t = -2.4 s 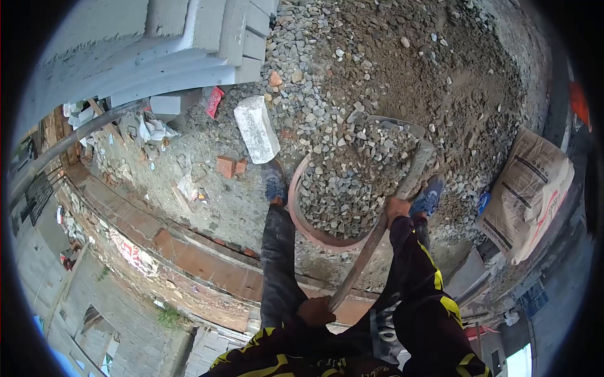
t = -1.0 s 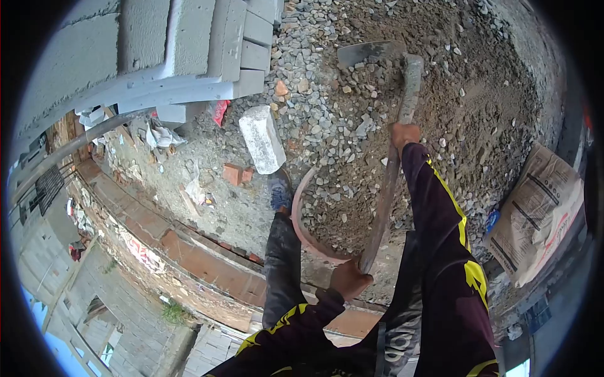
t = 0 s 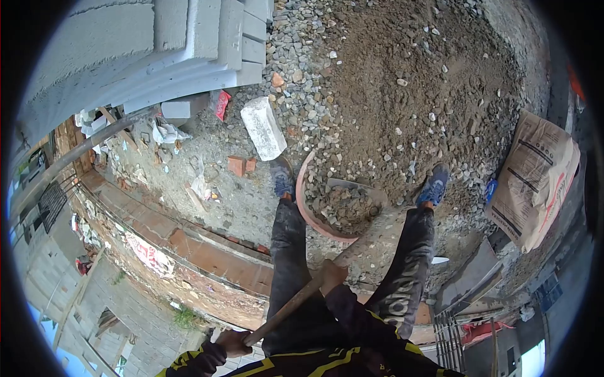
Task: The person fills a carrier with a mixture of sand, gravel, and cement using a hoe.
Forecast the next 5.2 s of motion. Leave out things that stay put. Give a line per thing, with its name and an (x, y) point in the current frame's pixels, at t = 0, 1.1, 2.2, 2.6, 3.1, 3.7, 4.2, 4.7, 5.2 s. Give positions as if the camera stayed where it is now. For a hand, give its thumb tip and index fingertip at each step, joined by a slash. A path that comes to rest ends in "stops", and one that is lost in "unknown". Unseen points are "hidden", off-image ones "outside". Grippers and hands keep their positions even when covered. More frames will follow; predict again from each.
hoe with wooden handle: (344, 256) (367, 42) stops
reddish plastic scoop carrier: (342, 193) (350, 202) (332, 202) (333, 202) (337, 208) (335, 246) (466, 316) (491, 302) (521, 289)
left hand: (254, 348)/(253, 338) (316, 153)/(327, 122) (309, 158)/(310, 163) (315, 158)/(317, 162) (308, 187)/(305, 194) (321, 238)/(324, 238) outside (509, 366)/(498, 351) unknown
right hand: (326, 259)/(332, 255) (391, 237)/(390, 238) (392, 205)/(384, 205) (395, 205)/(389, 207) (383, 216)/(376, 219) (388, 268)/(378, 266) outside/(484, 376) (525, 357)/(510, 352) (544, 325)/(539, 313)

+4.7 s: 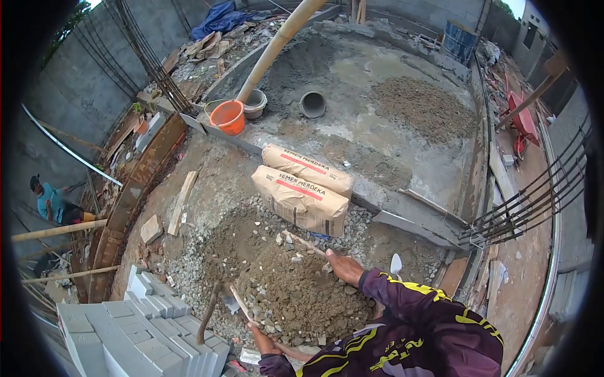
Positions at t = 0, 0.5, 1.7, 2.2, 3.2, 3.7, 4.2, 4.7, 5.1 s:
reddish plastic scoop carrier: (300, 297) (321, 245) (422, 182) (440, 204) (397, 329) (311, 357) (318, 362) (336, 359) (326, 348)
left hand: (248, 324)/(261, 323) (285, 249)/(292, 252) (392, 139)/(394, 140) (419, 173)/(412, 171) (381, 376)/(355, 366) outside outside (296, 363)/(301, 368) (289, 355)/(295, 357)
right hand: (329, 251)/(335, 270) (361, 177)/(357, 192) (467, 175)/(461, 176) (473, 200)/(469, 204) (398, 285)/(391, 283) (323, 318)/(325, 317) (330, 333)/(336, 333) (351, 336)/(356, 339) (334, 321)/(336, 326)

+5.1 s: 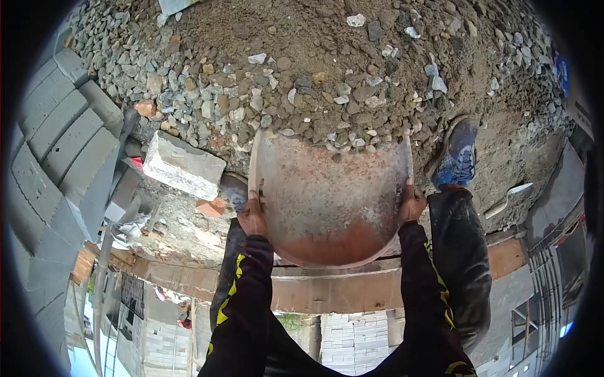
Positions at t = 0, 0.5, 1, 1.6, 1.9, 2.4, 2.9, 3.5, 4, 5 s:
hoe with wooden handle: (176, 6) (176, 6) (265, 32) hidden hidden hidden (539, 126) hidden (483, 113) (486, 179)
right hand: (409, 181)/(404, 194) (407, 178)/(415, 179) (150, 31)/outside unknown

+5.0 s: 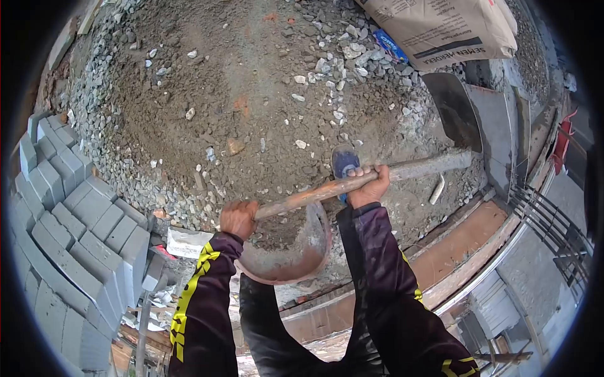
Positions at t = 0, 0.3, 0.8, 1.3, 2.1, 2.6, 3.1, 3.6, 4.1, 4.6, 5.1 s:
hoe with wooden handle: (373, 178) (372, 141) (287, 156) (264, 214) (297, 147) (257, 219) (280, 290) (185, 131) (198, 194) (264, 285) (167, 222)
left hand: (254, 220)/(253, 211) (280, 134)/(284, 129) (188, 192)/(190, 184) (197, 303)/(193, 301) (200, 190)/(200, 182) (228, 303)/(223, 297) (254, 374)/(249, 369) (224, 225)/(213, 218) (257, 302)/(252, 291) (278, 376)/(276, 368) (218, 304)/(214, 296)
right hand: (380, 163)/(374, 166) (398, 136)/(393, 139) (321, 129)/(313, 134) (238, 221)/(238, 225) (317, 126)/(312, 130) (260, 200)/(261, 201) (264, 294)/(266, 294) (178, 99)/(183, 97) (197, 186)/(203, 187) (264, 281)/(268, 281) (169, 204)/(172, 204)

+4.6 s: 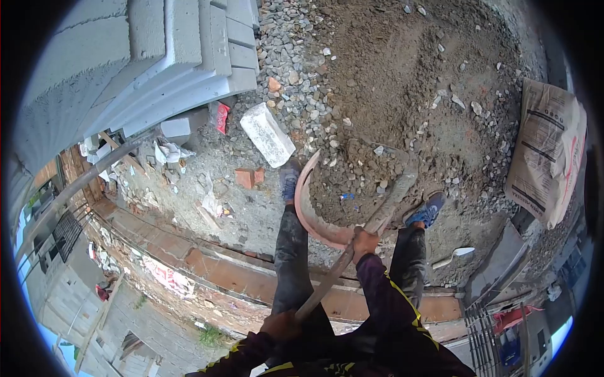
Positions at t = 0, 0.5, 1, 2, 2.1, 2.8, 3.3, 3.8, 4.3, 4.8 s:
hoe with wooden handle: (368, 231) (380, 117) (346, 82) (366, 225) (357, 250) (373, 63) (415, 174) (360, 263) (471, 106) (435, 206)
left hand: (300, 327)/(296, 317) (325, 218)/(316, 206) (347, 188)/(342, 183) (328, 326)/(325, 319) (304, 340)/(300, 333) (384, 175)/(373, 171) (397, 290)/(392, 282) (280, 364)/(271, 357) (445, 206)/(435, 193) (379, 287)/(373, 273)
right hand: (356, 228)/(358, 229) (377, 106)/(378, 108) (337, 76)/(342, 80) (361, 217)/(361, 222) (350, 239)/(350, 242) (362, 53)/(364, 58) (407, 173)/(411, 177) (340, 267)/(345, 264) (462, 90)/(462, 94) (430, 190)/(427, 194)

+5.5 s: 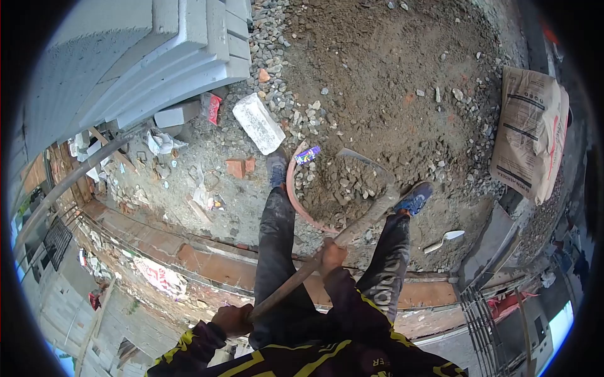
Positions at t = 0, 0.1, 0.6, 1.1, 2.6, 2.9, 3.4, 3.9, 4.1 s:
hoe with wooden handle: (340, 243) (335, 258) (424, 72) (392, 21) hidden hidden hidden hidden hidden
left hand: (255, 326)/(251, 314) (251, 342)/(247, 330) (400, 238)/(399, 205) (271, 238)/(264, 226) (301, 142)/(292, 150) (301, 143)/(291, 150) (301, 143)/(299, 148) (294, 145)/(287, 149) (298, 144)/(294, 146)
right hand: (326, 239)/(328, 239) (319, 253)/(324, 251) (422, 61)/(415, 63) (334, 123)/(334, 116) (386, 194)/(377, 194) (385, 190)/(381, 194) stops

